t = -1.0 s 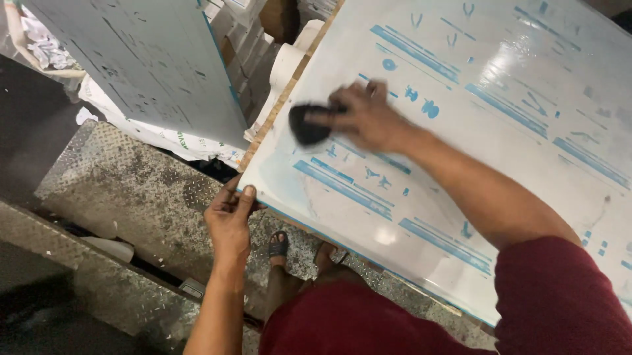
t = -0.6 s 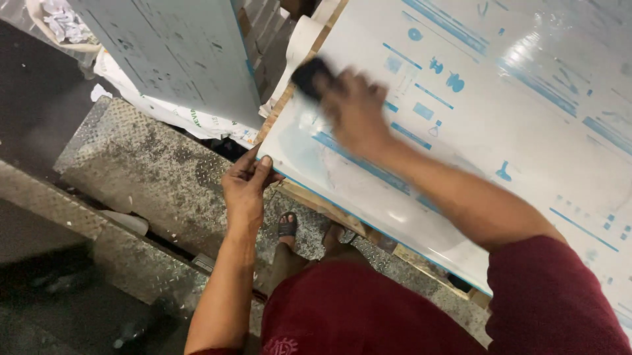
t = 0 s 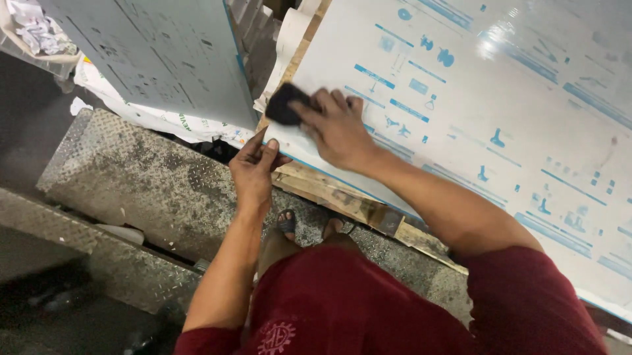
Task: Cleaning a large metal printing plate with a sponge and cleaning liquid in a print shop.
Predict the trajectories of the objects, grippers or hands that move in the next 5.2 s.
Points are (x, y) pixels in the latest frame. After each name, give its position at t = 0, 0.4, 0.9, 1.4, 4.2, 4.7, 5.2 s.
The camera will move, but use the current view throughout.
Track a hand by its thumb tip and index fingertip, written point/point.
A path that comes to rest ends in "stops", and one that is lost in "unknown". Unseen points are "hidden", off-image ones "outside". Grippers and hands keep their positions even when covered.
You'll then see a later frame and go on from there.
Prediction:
black sponge: (287, 105) (440, 29) (551, 187) (367, 150) hidden hidden hidden
left hand: (274, 141)/(270, 127) (271, 139)/(269, 126) (267, 137)/(261, 115) (271, 132)/(264, 111) (312, 28)/(320, 17) (311, 29)/(319, 17) (310, 40)/(314, 27)
right hand: (311, 121)/(301, 98) (428, 42)/(433, 21) (528, 202)/(549, 188) (379, 192)/(380, 155) unknown

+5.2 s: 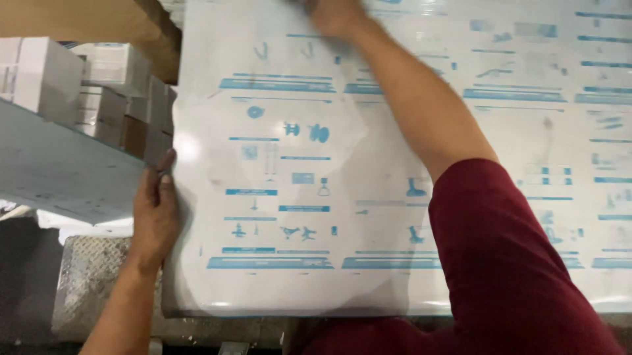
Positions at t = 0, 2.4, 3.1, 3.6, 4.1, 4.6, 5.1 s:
black sponge: hidden hidden (212, 47) (515, 27) (487, 55) (250, 97) (570, 123)
left hand: (167, 179)/(172, 157) (175, 177)/(180, 158) (173, 174)/(177, 156) (172, 170)/(175, 151) (169, 162)/(174, 145) (173, 159)/(180, 143) (174, 160)/(177, 142)

